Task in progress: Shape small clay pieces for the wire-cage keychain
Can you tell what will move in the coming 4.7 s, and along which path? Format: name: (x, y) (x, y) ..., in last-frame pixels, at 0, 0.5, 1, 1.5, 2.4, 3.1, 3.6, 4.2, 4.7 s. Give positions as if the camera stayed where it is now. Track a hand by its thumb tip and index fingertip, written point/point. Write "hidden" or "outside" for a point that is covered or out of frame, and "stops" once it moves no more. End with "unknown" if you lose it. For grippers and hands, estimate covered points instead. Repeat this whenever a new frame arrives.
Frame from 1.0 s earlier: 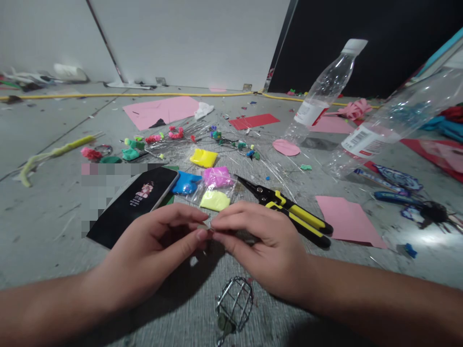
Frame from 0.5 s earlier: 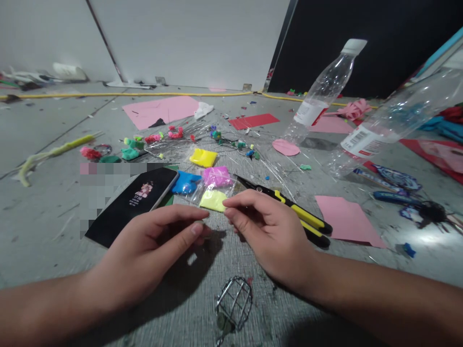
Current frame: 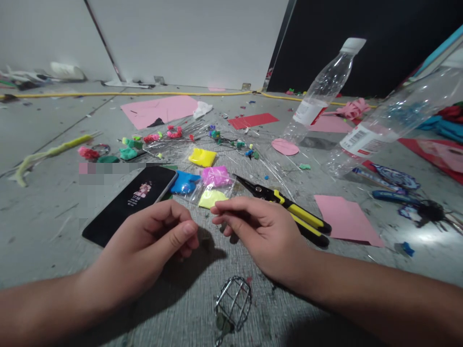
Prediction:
thin olive-green clay strip: (213, 213) (212, 221) (213, 227) (212, 229) hidden hidden (211, 264) (207, 256) (222, 218)
left hand: (203, 228)/(195, 241) (200, 225)/(201, 229) (190, 221)/(202, 216) (204, 249)/(214, 252) (223, 269)/(204, 282) (209, 273)/(184, 288) (208, 269)/(193, 289) (213, 265)/(204, 276) (200, 245)/(207, 246)
right hand: (222, 216)/(210, 212) (219, 221)/(207, 221) (212, 225)/(214, 229) (212, 227)/(206, 227) (204, 274)/(194, 269) (197, 278)/(199, 277) (201, 278)/(201, 270) (207, 258)/(211, 267) (208, 229)/(225, 230)

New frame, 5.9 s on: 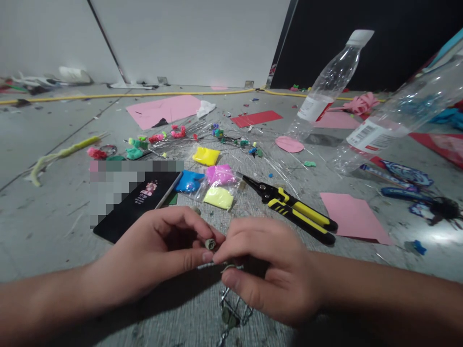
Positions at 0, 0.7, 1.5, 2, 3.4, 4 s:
small olive-green clay roll: (211, 244) (204, 255) (204, 260) (207, 253) (212, 285) (219, 300)
thin olive-green clay strip: (219, 265) (216, 259) (214, 257) (216, 250) hidden hidden
left hand: (213, 257)/(211, 245) (217, 272)/(208, 258) (220, 278)/(207, 264) (215, 267)/(217, 255) (222, 301)/(226, 290) (221, 300)/(230, 305)
right hand: (222, 278)/(220, 279) (198, 278)/(222, 276) (195, 268)/(221, 277) (196, 275)/(228, 274) (211, 251)/(228, 263) (245, 274)/(244, 278)

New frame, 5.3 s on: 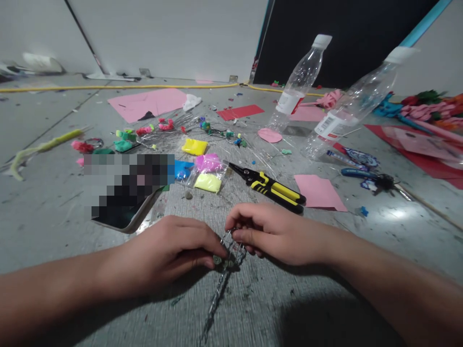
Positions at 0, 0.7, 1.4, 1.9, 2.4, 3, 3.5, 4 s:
wire racket-shaped cage keychain: (233, 252) (231, 253) (230, 259) (229, 261) (229, 260) (227, 249) (224, 251) (226, 246)
small olive-green clay roll: (217, 260) (216, 263) (214, 270) (215, 274) (215, 272) (216, 262) (211, 266) (213, 258)
left hand: (216, 263)/(227, 262) (214, 264)/(226, 265) (214, 269)/(224, 276) (216, 273)/(219, 278) (212, 269)/(218, 264) (211, 259)/(215, 250) (211, 261)/(213, 252) (209, 256)/(213, 246)
right hand: (229, 237)/(228, 237) (225, 237)/(224, 236) (224, 240)/(217, 244) (222, 243)/(213, 247) (222, 240)/(215, 245) (206, 265)/(225, 238) (201, 274)/(226, 251) (213, 255)/(228, 247)

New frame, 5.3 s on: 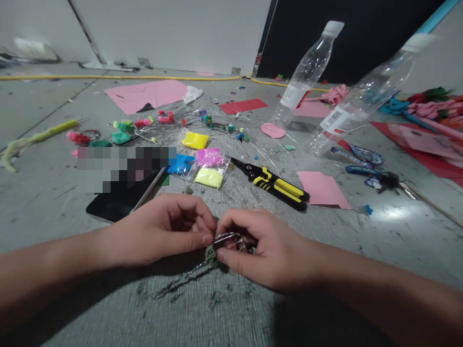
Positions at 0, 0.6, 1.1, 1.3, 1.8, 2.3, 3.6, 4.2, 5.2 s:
wire racket-shaped cage keychain: (226, 244) (229, 240) (230, 236) (230, 235) (229, 236) (230, 232) (228, 240) (229, 236) (228, 236)
small olive-green clay roll: (211, 254) (214, 249) (215, 244) (215, 245) (214, 247) (215, 240) (213, 247) (214, 243) (220, 234)
left hand: (214, 248)/(212, 239) (210, 243)/(218, 241) (207, 236)/(225, 244) (208, 237)/(222, 246) (206, 239)/(218, 247) (207, 241)/(220, 235) (209, 242)/(215, 243) (205, 244)/(218, 234) (188, 201)/(195, 207)
right hand: (217, 263)/(224, 251) (218, 252)/(227, 248) (214, 245)/(226, 242) (216, 245)/(227, 243) (215, 244)/(226, 242) (219, 240)/(227, 238) (218, 246)/(224, 246) (217, 240)/(225, 241) (229, 228)/(221, 228)

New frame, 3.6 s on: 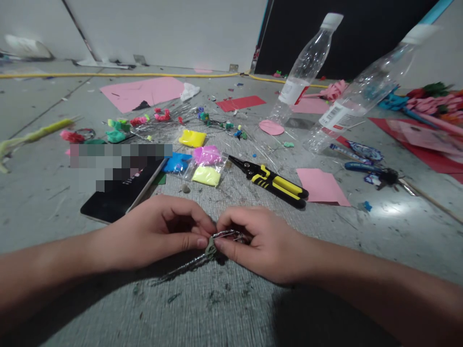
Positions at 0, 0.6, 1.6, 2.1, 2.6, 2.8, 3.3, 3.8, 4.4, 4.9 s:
smartphone: (125, 187) (125, 187) (125, 187) (125, 187) (125, 187) (125, 187) (125, 187) (133, 192) stops
small olive-green clay roll: (211, 247) (211, 243) (218, 234) (213, 233) (213, 235) stops
left hand: (206, 241)/(212, 243) (203, 244)/(215, 233) (185, 201)/(193, 207) (191, 199)/(193, 210) (232, 195)/(223, 209) (232, 197)/(225, 216) (137, 160)/(130, 156) (150, 188)/(117, 163) (134, 208)/(143, 185) (132, 201)/(126, 159)
right hand: (215, 245)/(221, 246) (214, 240)/(222, 240) (227, 227)/(218, 227) (226, 232)/(220, 229) (218, 212)/(224, 203) (219, 205)/(218, 201) (237, 189)/(216, 183) (229, 190)/(230, 202) (229, 187)/(221, 189) (231, 185)/(227, 184)

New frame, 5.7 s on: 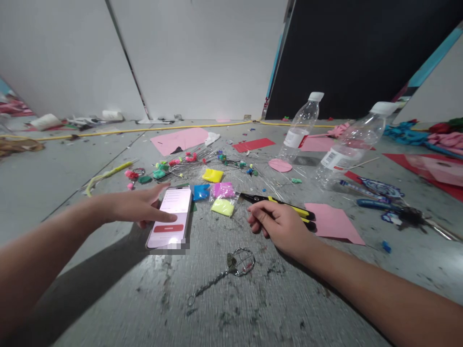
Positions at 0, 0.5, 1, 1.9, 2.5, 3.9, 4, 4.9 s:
left hand: (177, 215)/(168, 184) (180, 191)/(172, 192) (176, 202)/(171, 197) (186, 206)/(169, 189) (178, 182)/(171, 191) (240, 218)/(226, 191) (243, 228)/(229, 195) (230, 219)/(226, 194)
right hand: (248, 208)/(246, 216) (248, 211)/(245, 216) (246, 212)/(244, 215) (245, 221)/(245, 218) (241, 214)/(246, 220) (247, 208)/(248, 215) (248, 209)/(247, 215) (249, 213)/(249, 211)

